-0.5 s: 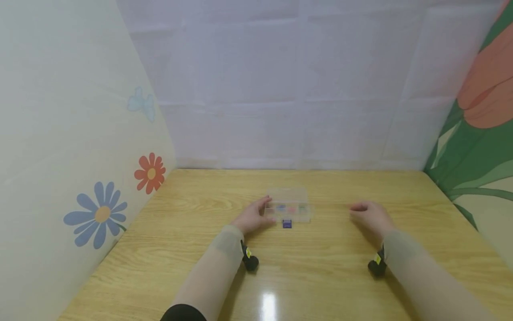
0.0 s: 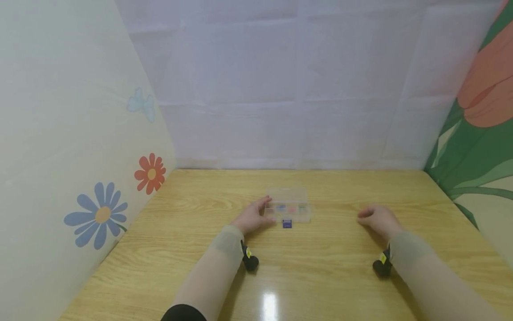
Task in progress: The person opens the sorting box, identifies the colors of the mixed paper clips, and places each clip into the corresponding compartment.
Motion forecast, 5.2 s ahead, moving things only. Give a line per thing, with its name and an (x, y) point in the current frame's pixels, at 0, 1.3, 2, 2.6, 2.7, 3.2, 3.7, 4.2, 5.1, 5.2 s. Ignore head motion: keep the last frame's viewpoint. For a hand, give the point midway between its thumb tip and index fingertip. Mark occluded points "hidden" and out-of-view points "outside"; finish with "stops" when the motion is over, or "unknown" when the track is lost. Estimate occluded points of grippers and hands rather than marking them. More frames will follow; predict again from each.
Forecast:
small paper clip: (358, 218) (357, 219) (330, 208) (310, 205) (307, 205) (299, 205) (289, 206) (282, 209) hidden hidden
right hand: (349, 219) (350, 220) (321, 207) (301, 204) (299, 204) (292, 206) (281, 207) (274, 210) (295, 208) (296, 209)

